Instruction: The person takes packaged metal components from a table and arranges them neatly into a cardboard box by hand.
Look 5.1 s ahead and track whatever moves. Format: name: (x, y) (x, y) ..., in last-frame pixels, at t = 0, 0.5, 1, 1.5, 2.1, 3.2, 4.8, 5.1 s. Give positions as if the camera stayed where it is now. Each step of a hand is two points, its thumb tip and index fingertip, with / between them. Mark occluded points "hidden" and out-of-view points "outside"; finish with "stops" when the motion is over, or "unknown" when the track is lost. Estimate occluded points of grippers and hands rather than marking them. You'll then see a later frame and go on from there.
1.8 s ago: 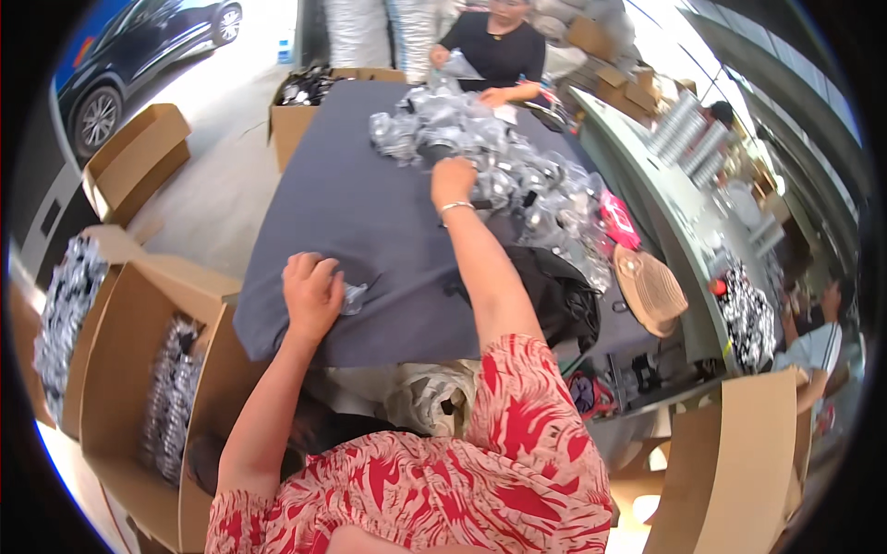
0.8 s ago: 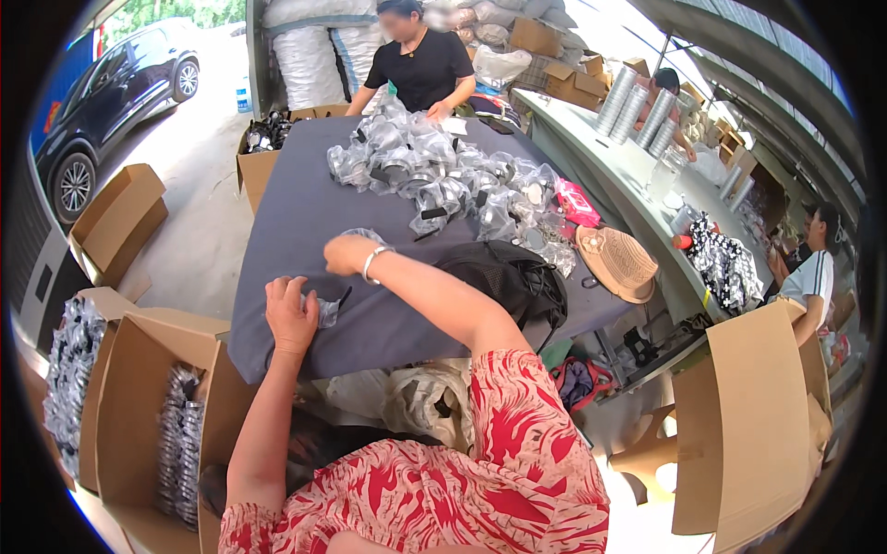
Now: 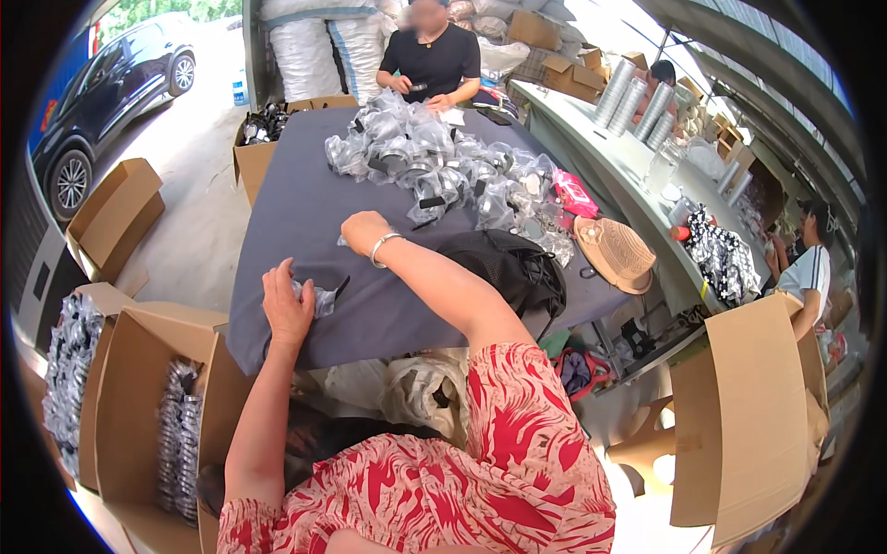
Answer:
stack of bagged metal parts: (313, 299) (314, 295) (316, 292) (319, 294) (322, 279) (336, 263) (326, 265) (339, 265)
bagged round metal part: (355, 238) (320, 252) hidden hidden hidden hidden hidden hidden
left hand: (306, 283)/(292, 260) (313, 278)/(286, 248) (312, 285)/(299, 262) (317, 285)/(304, 260) (318, 280)/(302, 249) (323, 274)/(308, 250) (317, 272)/(313, 241) (324, 275)/(323, 242)
right hand: (356, 240)/(356, 237) (333, 257)/(339, 252) (338, 238)/(337, 233) (420, 183)/(420, 182) (312, 270)/(305, 266) (337, 234)/(334, 236) (412, 151)/(413, 149) (351, 235)/(346, 235)

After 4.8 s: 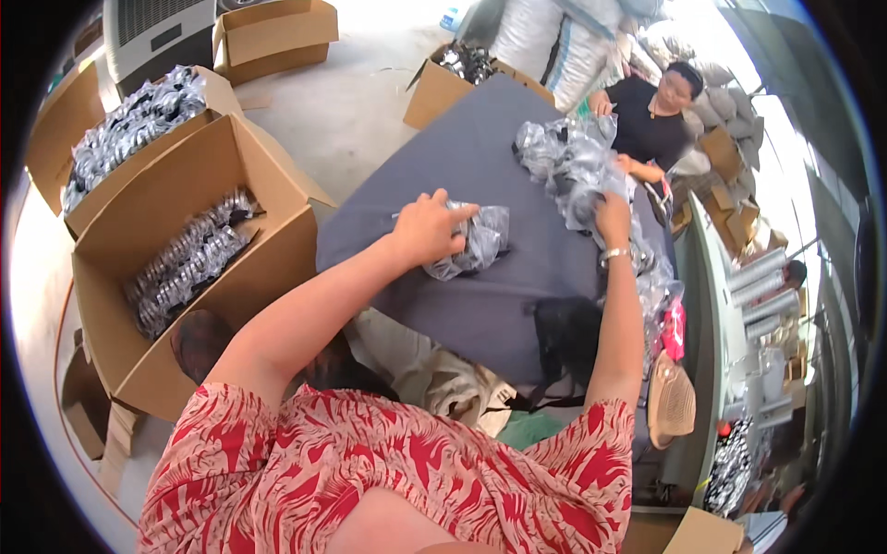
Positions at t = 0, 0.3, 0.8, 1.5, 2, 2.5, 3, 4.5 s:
stack of bagged metal parts: (468, 240) (473, 245) (472, 244) (481, 245) (406, 179) (217, 183) (260, 223) (272, 232)
left hand: (456, 239)/(474, 210) (461, 246)/(483, 219) (457, 244)/(478, 217) (481, 246)/(475, 210) (403, 185)/(400, 137) (219, 186)/(214, 154) (262, 225)/(256, 207) (263, 237)/(265, 218)
right hand: (598, 202)/(600, 200) (499, 227)/(494, 223) (495, 214)/(481, 225) (489, 237)/(479, 231) (412, 176)/(404, 164) (226, 179)/(220, 177) (264, 220)/(262, 218) (277, 236)/(275, 229)

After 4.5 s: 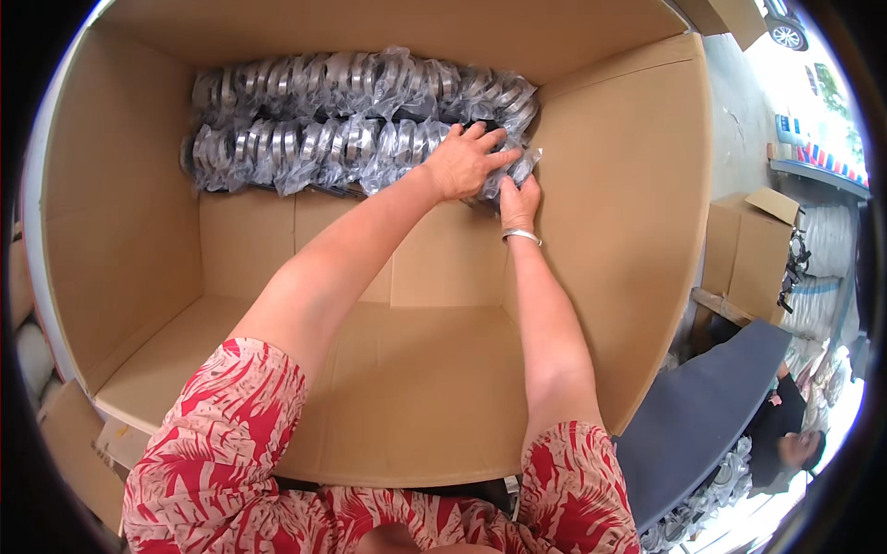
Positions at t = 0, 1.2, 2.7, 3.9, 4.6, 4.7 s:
left hand: (485, 170)/(514, 152) (492, 164)/(511, 143) (434, 170)/(461, 117) (478, 208)/(500, 164) (469, 174)/(486, 129) (463, 168)/(482, 123)
right hand: (502, 178)/(507, 162) (499, 174)/(512, 162) (503, 171)/(512, 166) (500, 183)/(501, 162) (514, 147)/(514, 163) (516, 148)/(517, 165)

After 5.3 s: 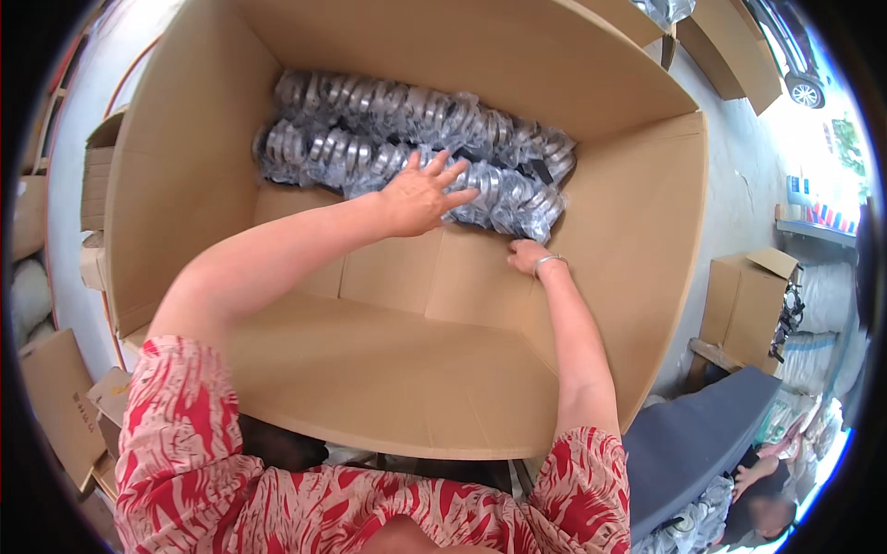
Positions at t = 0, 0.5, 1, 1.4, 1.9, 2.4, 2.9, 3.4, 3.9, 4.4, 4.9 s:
stack of bagged metal parts: (527, 206) (527, 206) (516, 196) (501, 202) (519, 209) stops
stack of bagged metal parts: hidden hidden hidden hidden hidden hidden (651, 525) (657, 507) outside outside outside
left hand: (436, 217)/(472, 191) (470, 228)/(501, 200) (464, 220)/(488, 185) (456, 226)/(480, 191) (202, 175)/(218, 119) (433, 444)/(570, 366) (592, 521)/(608, 511) (597, 511)/(607, 509) (611, 515)/(630, 511) (614, 541)/(596, 539) (603, 537)/(593, 534)
right hand: (506, 259)/(508, 250) (520, 258)/(524, 258) (506, 197)/(538, 179) (510, 197)/(539, 179) (593, 258)/(599, 232) (658, 516)/(677, 499) outside (655, 494)/(659, 493) (622, 543)/(633, 530) outside outside/(622, 550)

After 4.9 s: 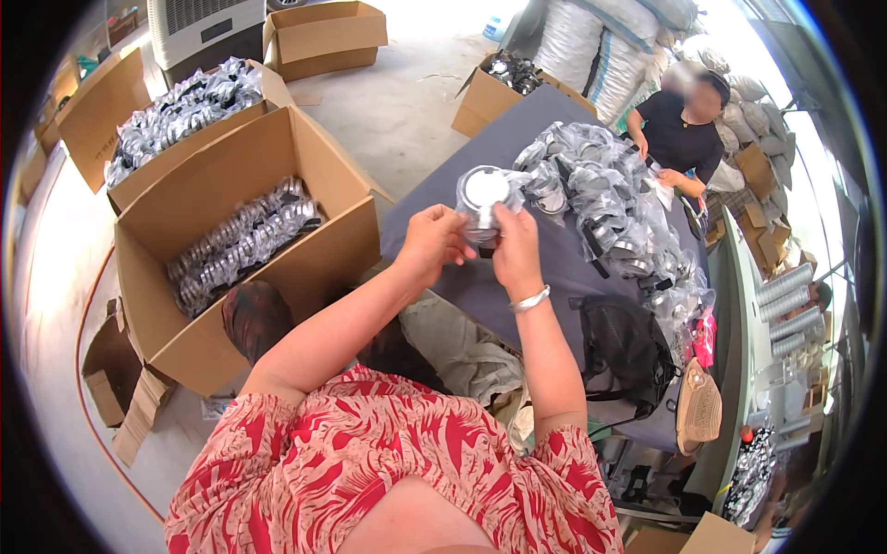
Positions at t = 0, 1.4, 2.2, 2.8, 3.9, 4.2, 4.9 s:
stack of bagged metal parts: (486, 201) (477, 249) (479, 243) (478, 239) (486, 235) stops
bagged round metal part: hidden hidden hidden (542, 179) (535, 171) (532, 215) (500, 222)
left hand: (461, 211)/(462, 223) (491, 231)/(499, 213) (487, 230)/(497, 213) (482, 223)/(489, 188) (495, 232)/(501, 207) (486, 227)/(492, 199) (490, 227)/(497, 195)
right hand: (499, 205)/(489, 196) (487, 243)/(483, 238) (538, 144)/(542, 148) (484, 199)/(489, 208) (544, 157)/(550, 164) (511, 179)/(518, 181) (504, 186)/(510, 193)

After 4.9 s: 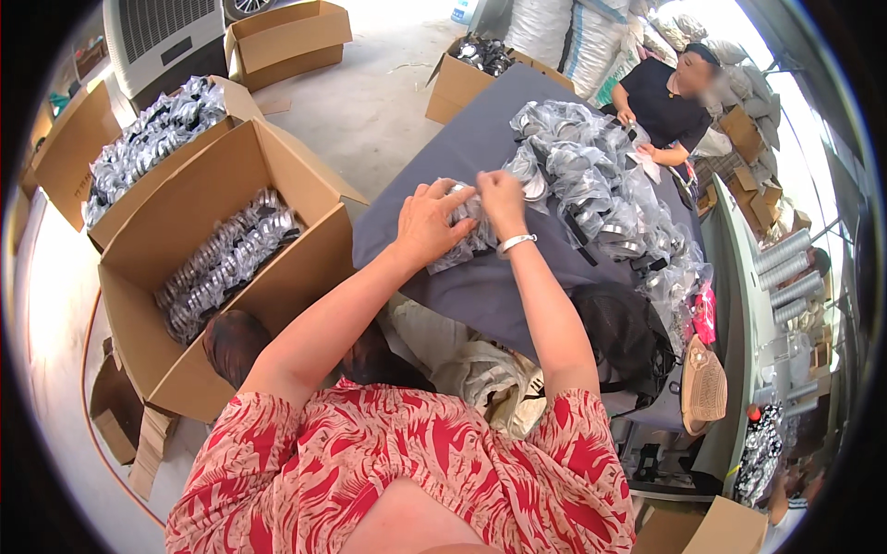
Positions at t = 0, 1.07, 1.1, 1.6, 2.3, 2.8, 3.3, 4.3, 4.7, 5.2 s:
stack of bagged metal parts: (464, 229) (469, 221) (467, 223) (470, 226) (479, 217) (469, 217) (467, 214) (204, 331) (214, 364) (212, 376)
bagged round metal part: hidden (530, 184) (530, 184) (528, 179) (498, 201) hidden hidden hidden hidden hidden
left hand: (468, 224)/(471, 189) (470, 223)/(473, 190) (470, 222)/(473, 189) (465, 224)/(472, 191) (465, 222)/(477, 189) (465, 228)/(460, 184) (460, 221)/(454, 179) (200, 335)/(188, 310) (211, 377)/(201, 348) (209, 390)/(200, 362)
right hand: (480, 177)/(487, 183) (480, 179)/(472, 200) (480, 182)/(469, 200) (512, 171)/(512, 166) (493, 188)/(495, 179) (480, 205)/(473, 202) (475, 190)/(468, 186) (199, 317)/(202, 319) (215, 362)/(216, 358) (220, 380)/(223, 373)

